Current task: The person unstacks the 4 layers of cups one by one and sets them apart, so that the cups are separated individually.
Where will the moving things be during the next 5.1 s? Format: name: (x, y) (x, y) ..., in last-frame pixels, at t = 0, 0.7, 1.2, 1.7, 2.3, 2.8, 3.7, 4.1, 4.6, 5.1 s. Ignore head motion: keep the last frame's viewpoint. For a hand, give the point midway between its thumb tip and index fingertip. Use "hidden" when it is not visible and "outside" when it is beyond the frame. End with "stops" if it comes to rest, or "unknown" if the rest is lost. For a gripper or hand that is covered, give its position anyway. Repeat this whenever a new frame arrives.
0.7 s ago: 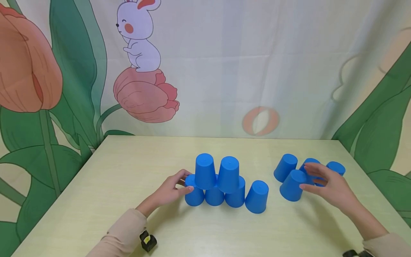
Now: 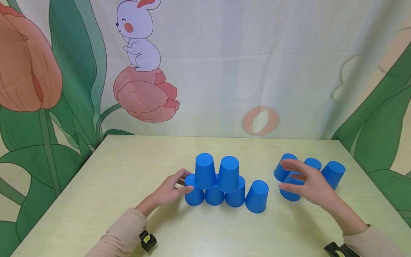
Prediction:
blue plastic cup: (228, 174) (228, 174) (228, 174) (228, 174) (229, 173) (235, 173) (254, 176) (262, 176) (276, 178) (292, 181)
right hand: (274, 169) (249, 166) (236, 165) (227, 166) (226, 166) (232, 166) (250, 168) (258, 169) (272, 169) (287, 171)

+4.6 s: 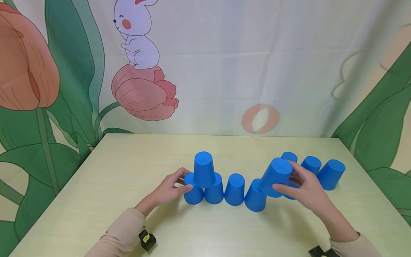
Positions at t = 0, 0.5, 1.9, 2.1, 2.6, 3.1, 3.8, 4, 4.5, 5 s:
blue plastic cup: (276, 177) (292, 180) (328, 178) (325, 182) (318, 187) stops
right hand: (271, 168) (287, 170) (319, 171) (316, 172) (309, 177) (308, 178) (314, 170) (314, 168) (299, 168) (283, 165)

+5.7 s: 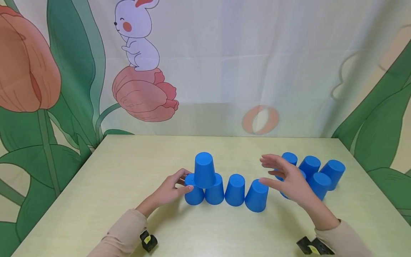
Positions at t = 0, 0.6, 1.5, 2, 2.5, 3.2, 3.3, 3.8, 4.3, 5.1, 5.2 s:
blue plastic cup: (205, 170) (205, 170) (205, 170) (204, 169) (206, 170) (220, 171) (222, 170) (235, 170) (250, 169) (281, 164) (287, 163)
right hand: (256, 163) (235, 160) (207, 161) (204, 162) (206, 162) (219, 163) (222, 163) (233, 163) (248, 160) (277, 156) (282, 155)

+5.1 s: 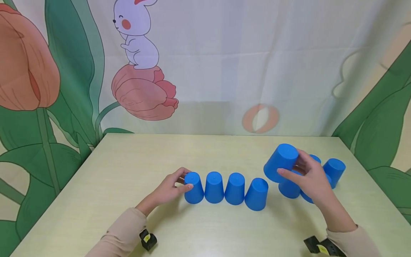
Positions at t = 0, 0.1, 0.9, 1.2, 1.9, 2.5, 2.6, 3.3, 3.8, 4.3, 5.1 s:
blue plastic cup: (281, 163) (287, 162) (313, 163) (326, 165) (352, 168) (352, 181) (348, 185) (340, 192) stops
right hand: (277, 155) (282, 154) (309, 155) (319, 157) (343, 159) (343, 172) (341, 174) (333, 182) (337, 168) (300, 171) (254, 179)

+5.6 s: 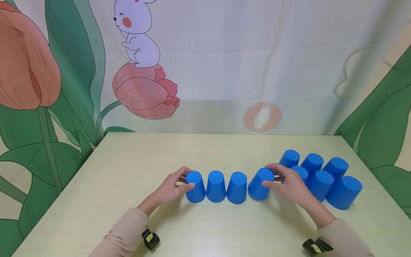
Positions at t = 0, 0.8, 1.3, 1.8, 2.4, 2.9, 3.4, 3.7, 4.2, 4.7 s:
blue plastic cup: (261, 183) (263, 161) (263, 162) (265, 157) stops
blue plastic cup: (237, 188) (237, 188) (237, 188) (237, 188) (237, 188) (237, 188) (238, 187) (244, 186) (262, 182) (268, 177)
right hand: (259, 170) (262, 148) (263, 149) (264, 148) (254, 163) (238, 175) (234, 177) (241, 175) (260, 169) (264, 166)

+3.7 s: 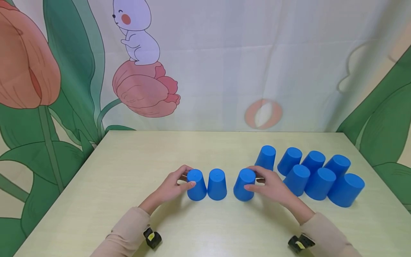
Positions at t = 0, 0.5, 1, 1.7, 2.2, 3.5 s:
blue plastic cup: (245, 185) (263, 181) (269, 175) (268, 172) stops
blue plastic cup: (217, 184) (217, 184) (217, 184) (217, 184) (217, 184) (229, 166)
right hand: (242, 173) (261, 168) (265, 165) (267, 158) (245, 162) (225, 157)

